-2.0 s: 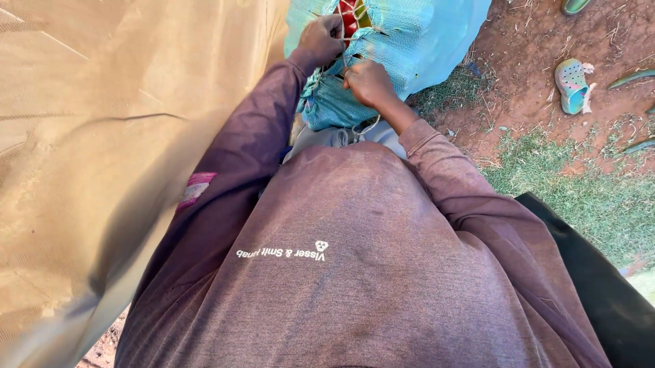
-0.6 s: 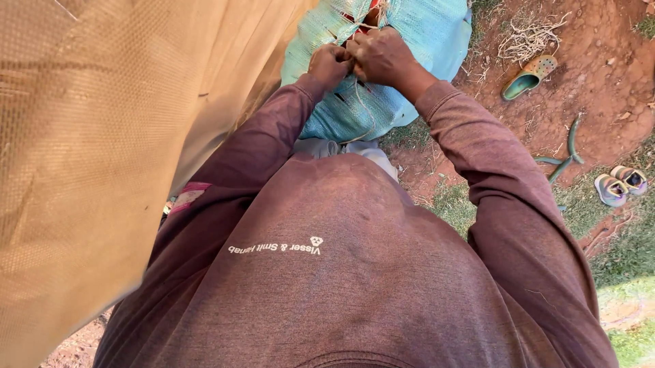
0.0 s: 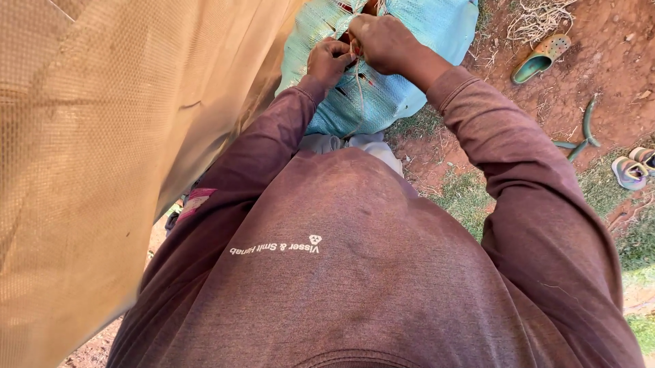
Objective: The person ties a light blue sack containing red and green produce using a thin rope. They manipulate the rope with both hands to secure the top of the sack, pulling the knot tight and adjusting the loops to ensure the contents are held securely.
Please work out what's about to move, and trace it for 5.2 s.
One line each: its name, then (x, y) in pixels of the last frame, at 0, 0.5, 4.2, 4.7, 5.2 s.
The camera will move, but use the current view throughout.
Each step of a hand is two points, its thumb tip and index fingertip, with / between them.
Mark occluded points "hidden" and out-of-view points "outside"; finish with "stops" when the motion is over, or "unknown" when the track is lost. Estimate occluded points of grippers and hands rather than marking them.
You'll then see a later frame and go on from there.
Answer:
thin beige rope: (355, 57) (353, 43) hidden outside outside
right hand: (363, 42)/(360, 43) (360, 44)/(377, 29) unknown

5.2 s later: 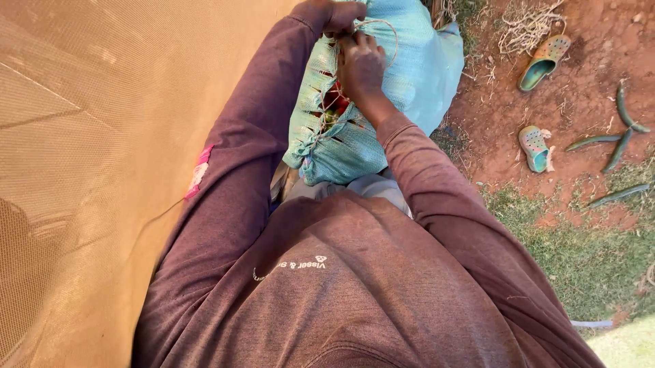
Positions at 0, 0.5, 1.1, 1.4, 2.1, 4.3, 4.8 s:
thin beige rope: (358, 28) (353, 30) (347, 50) (350, 64) (346, 92) (340, 56) (338, 50)
left hand: (364, 14)/(350, 37) (352, 26)/(350, 32) (335, 57)/(327, 71) (333, 74)/(324, 91) (306, 95)/(302, 114) (335, 40)/(337, 41) (343, 32)/(337, 30)
right hand: (342, 48)/(339, 33) (350, 45)/(352, 42) (355, 38)/(359, 46) (376, 86)/(380, 93) (366, 121)/(372, 125) unknown

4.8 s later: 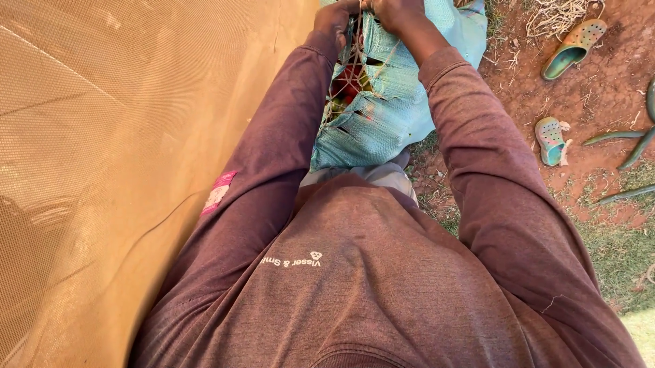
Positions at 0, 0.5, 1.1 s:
thin beige rope: (358, 29) (357, 27) (365, 46)
left hand: (365, 9)/(358, 6) (352, 9)/(357, 17) (360, 27)/(372, 36)

